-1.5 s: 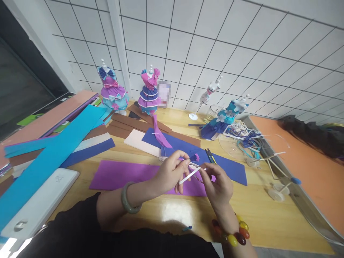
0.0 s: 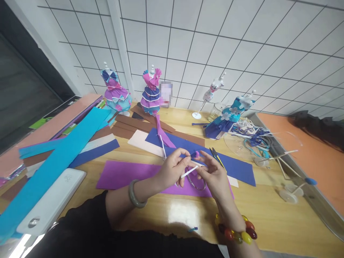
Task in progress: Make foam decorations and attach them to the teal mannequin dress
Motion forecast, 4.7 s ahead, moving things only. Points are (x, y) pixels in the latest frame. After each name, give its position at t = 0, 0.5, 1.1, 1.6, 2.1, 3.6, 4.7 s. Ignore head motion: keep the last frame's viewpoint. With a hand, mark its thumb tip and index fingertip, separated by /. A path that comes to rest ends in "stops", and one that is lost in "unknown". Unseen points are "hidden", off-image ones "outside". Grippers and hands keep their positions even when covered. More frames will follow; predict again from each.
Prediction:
thin white ribbon: (189, 171) (188, 167) (188, 170) (189, 173) (184, 165) (188, 176) (195, 169)
gathered purple and blue strips: (194, 155) (191, 151) (191, 152) (194, 155) (191, 153) (198, 161) (200, 163)
coil of silver wire: (197, 179) (180, 177) (184, 176) (191, 176) (187, 173) (197, 187) (193, 189)
left hand: (190, 157)/(190, 158) (188, 153)/(187, 155) (188, 153)/(188, 156) (191, 157)/(191, 159) (189, 154)/(188, 156) (194, 162)/(195, 162) (193, 165)/(197, 164)
right hand: (197, 166)/(200, 152) (200, 176)/(190, 168) (201, 174)/(189, 167) (199, 178)/(196, 167) (199, 183)/(190, 178) (195, 177)/(193, 176) (196, 167)/(197, 172)

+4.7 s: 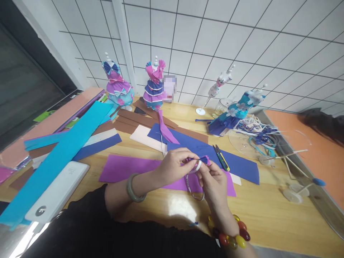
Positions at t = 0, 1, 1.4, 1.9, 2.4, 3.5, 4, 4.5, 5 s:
thin white ribbon: (198, 166) (199, 165) (199, 165) (195, 164) (192, 160) (192, 162) (191, 164) (183, 167) (199, 161)
coil of silver wire: (196, 186) (197, 185) (197, 186) (196, 185) (197, 184) (201, 185) (199, 188) (201, 193) (202, 192)
left hand: (196, 161)/(201, 161) (196, 162)/(203, 161) (196, 162)/(202, 162) (198, 161)/(199, 164) (197, 156)/(197, 161) (199, 159)/(195, 166) (200, 160)/(195, 167) (190, 153)/(190, 150) (203, 173)/(205, 172)
right hand: (200, 164)/(200, 169) (201, 163)/(201, 167) (200, 163)/(200, 168) (199, 164)/(200, 165) (197, 165)/(197, 165) (198, 167)/(197, 167) (198, 169)/(196, 171) (203, 167)/(206, 178) (203, 165)/(202, 169)

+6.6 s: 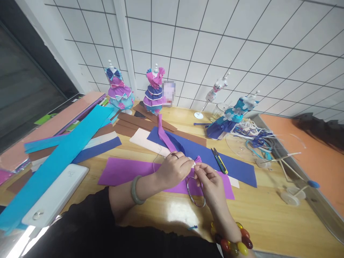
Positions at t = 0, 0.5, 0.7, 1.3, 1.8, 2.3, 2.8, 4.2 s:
thin white ribbon: (194, 166) (196, 164) (197, 165) (195, 166) (190, 160) (195, 173) (190, 162) (188, 160)
left hand: (191, 166)/(192, 165) (192, 163)/(195, 166) (193, 164)/(197, 165) (195, 164)/(200, 167) (193, 162)/(194, 155) (196, 171)/(199, 173) (195, 164)/(199, 160) (196, 164)/(195, 169)

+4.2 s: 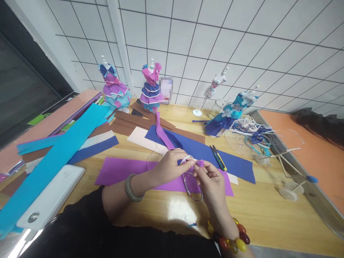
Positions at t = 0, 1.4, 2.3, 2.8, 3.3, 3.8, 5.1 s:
thin white ribbon: (187, 158) (189, 163) (191, 166) (191, 167) (190, 157) (191, 162) (189, 160)
gathered purple and blue strips: (199, 163) (196, 160) (195, 165) (195, 170) (197, 168) (201, 166) (199, 164)
left hand: (195, 162)/(193, 167) (192, 161)/(193, 165) (192, 167)/(192, 173) (195, 169)/(196, 169) (194, 161)/(193, 162) (196, 169)/(199, 160) (193, 166)/(196, 167)
right hand: (197, 166)/(196, 165) (194, 168)/(193, 164) (194, 170)/(193, 161) (195, 173)/(195, 170) (197, 171)/(198, 167) stops

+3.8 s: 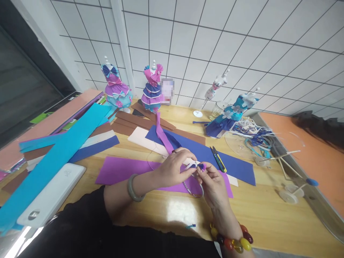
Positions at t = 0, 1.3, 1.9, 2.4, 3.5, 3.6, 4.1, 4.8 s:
thin white ribbon: (191, 163) (189, 161) (187, 160) (188, 160) (188, 165) (187, 166) (188, 166) (195, 169)
gathered purple and blue strips: (200, 167) (199, 165) (197, 163) (195, 163) (195, 168) (195, 169) (194, 171) (201, 167)
left hand: (196, 169)/(199, 161) (193, 166)/(196, 167) (196, 166)/(195, 167) (192, 166)/(191, 168) (193, 169)/(191, 171) (193, 169)/(191, 172) (192, 168)/(192, 173) (198, 176)/(199, 177)
right hand: (199, 170)/(200, 166) (197, 170)/(196, 169) (196, 169)/(195, 168) (195, 170)/(193, 167) (195, 173)/(193, 167) (195, 173)/(194, 168) (193, 175)/(193, 172) (199, 170)/(199, 168)

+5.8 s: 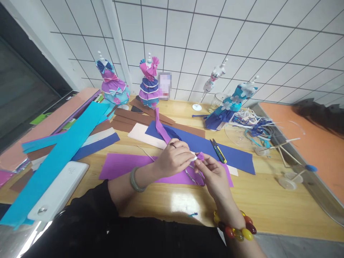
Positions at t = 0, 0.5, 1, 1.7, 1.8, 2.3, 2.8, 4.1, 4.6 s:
thin white ribbon: (193, 157) (192, 156) (190, 153) (190, 150) (190, 150) (191, 150) (190, 150) (195, 158) (198, 164)
left hand: (193, 159)/(195, 163) (191, 156)/(192, 159) (192, 156)/(191, 159) (194, 158)/(197, 160) (194, 157)/(197, 160) (195, 158)/(198, 160) (191, 152)/(188, 161) (194, 162)/(197, 164) (196, 165)/(197, 161)

